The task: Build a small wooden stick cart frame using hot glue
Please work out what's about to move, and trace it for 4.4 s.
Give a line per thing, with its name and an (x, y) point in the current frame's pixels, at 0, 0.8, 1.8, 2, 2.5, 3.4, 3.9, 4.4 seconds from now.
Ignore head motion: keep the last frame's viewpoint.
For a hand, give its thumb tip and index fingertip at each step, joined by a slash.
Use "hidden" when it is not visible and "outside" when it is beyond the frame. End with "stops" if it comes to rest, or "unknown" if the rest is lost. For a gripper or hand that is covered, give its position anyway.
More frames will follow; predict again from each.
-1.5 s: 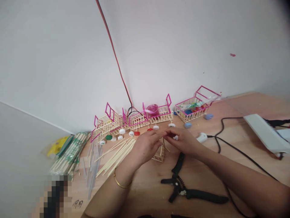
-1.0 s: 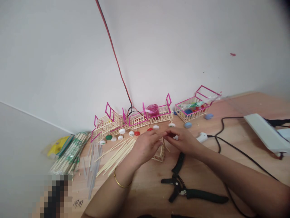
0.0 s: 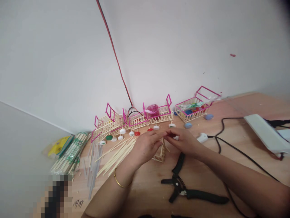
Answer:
left hand: (161, 141)/(168, 131) (160, 142)/(162, 138) (162, 144)/(163, 144) stops

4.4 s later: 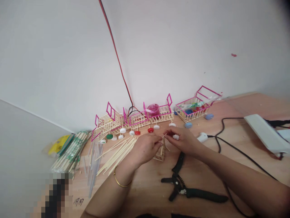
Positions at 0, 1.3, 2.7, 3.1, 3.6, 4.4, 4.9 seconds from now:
left hand: (162, 143)/(165, 143) (162, 143)/(165, 143) (161, 142)/(162, 143) (160, 142)/(161, 142) (162, 144)/(163, 146) (165, 146)/(161, 151) (165, 146)/(162, 150)

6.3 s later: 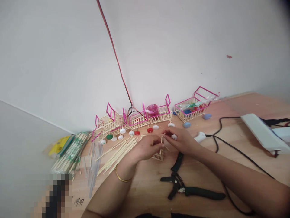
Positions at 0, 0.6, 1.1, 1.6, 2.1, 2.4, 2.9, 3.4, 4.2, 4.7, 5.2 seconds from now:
small unpainted wooden stick frame: (159, 151) (159, 151) (159, 152) (159, 152) (159, 152) (159, 152) (159, 152) (157, 150) (154, 143) (153, 151) (155, 160)
left hand: (164, 145)/(161, 149) (164, 145)/(161, 149) (165, 145)/(161, 149) (164, 145)/(162, 149) (164, 145)/(162, 149) (164, 145)/(162, 149) (164, 145)/(161, 150) (158, 138)/(157, 145) (164, 155)/(161, 152) (144, 144)/(148, 147) (148, 147)/(150, 151)
right hand: (164, 136)/(162, 136) (164, 136)/(163, 136) (164, 135)/(162, 136) (164, 136)/(163, 137) (164, 136)/(163, 136) (164, 136)/(163, 137) (165, 136)/(162, 136) (168, 136)/(162, 130) (167, 141)/(161, 135) (165, 138)/(163, 133) (165, 143)/(160, 140)

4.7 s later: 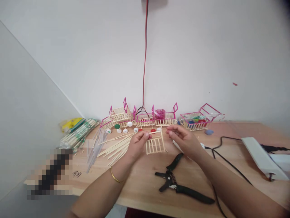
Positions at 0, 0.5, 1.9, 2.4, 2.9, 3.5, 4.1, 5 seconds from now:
small unpainted wooden stick frame: (155, 142) (156, 149) (156, 150) (156, 150) (156, 150) (156, 150) (156, 150) (157, 145)
left hand: (150, 134)/(151, 138) (152, 136)/(153, 142) (154, 136)/(154, 144) (153, 136)/(153, 143) (153, 136)/(153, 142) stops
right hand: (169, 132)/(167, 129) (168, 136)/(163, 135) (165, 136)/(167, 144) (165, 136)/(167, 144) (165, 136)/(166, 143) (166, 136)/(166, 141) (165, 136)/(166, 142) (166, 133)/(164, 136)

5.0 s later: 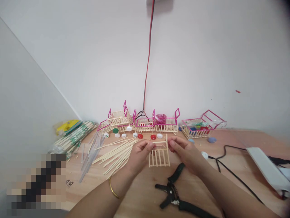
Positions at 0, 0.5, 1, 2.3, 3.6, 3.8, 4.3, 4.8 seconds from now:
small unpainted wooden stick frame: (159, 154) (159, 152) (161, 155) (158, 139) (156, 146) stops
left hand: (153, 142)/(155, 148) (155, 144)/(156, 145) (158, 153)/(162, 141) (152, 142)/(152, 143) (163, 154)/(166, 157) (162, 154)/(165, 154) (159, 156)/(160, 155) (163, 154)/(163, 152)
right hand: (169, 141)/(166, 143) (164, 146)/(163, 146) (164, 146)/(163, 149) (168, 152)/(169, 153) (165, 150)/(164, 151) (164, 151)/(163, 152) (160, 166)/(161, 169) (163, 152)/(160, 154)

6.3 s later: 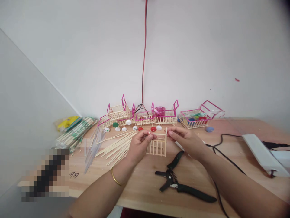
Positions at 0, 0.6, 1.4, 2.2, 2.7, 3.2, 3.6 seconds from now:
small unpainted wooden stick frame: (157, 144) (158, 145) (158, 144) (160, 142) (160, 141) (161, 141) (160, 137)
left hand: (153, 136)/(152, 136) (153, 136)/(153, 137) (154, 136)/(153, 137) (154, 137)/(154, 136) (152, 134)/(154, 135) (162, 145)/(166, 146) (157, 141)/(160, 140)
right hand: (168, 132)/(165, 133) (167, 134)/(168, 139) (166, 133)/(166, 137) (166, 134)/(170, 140) (166, 133)/(168, 138) (167, 134)/(165, 135) (174, 126)/(173, 123)

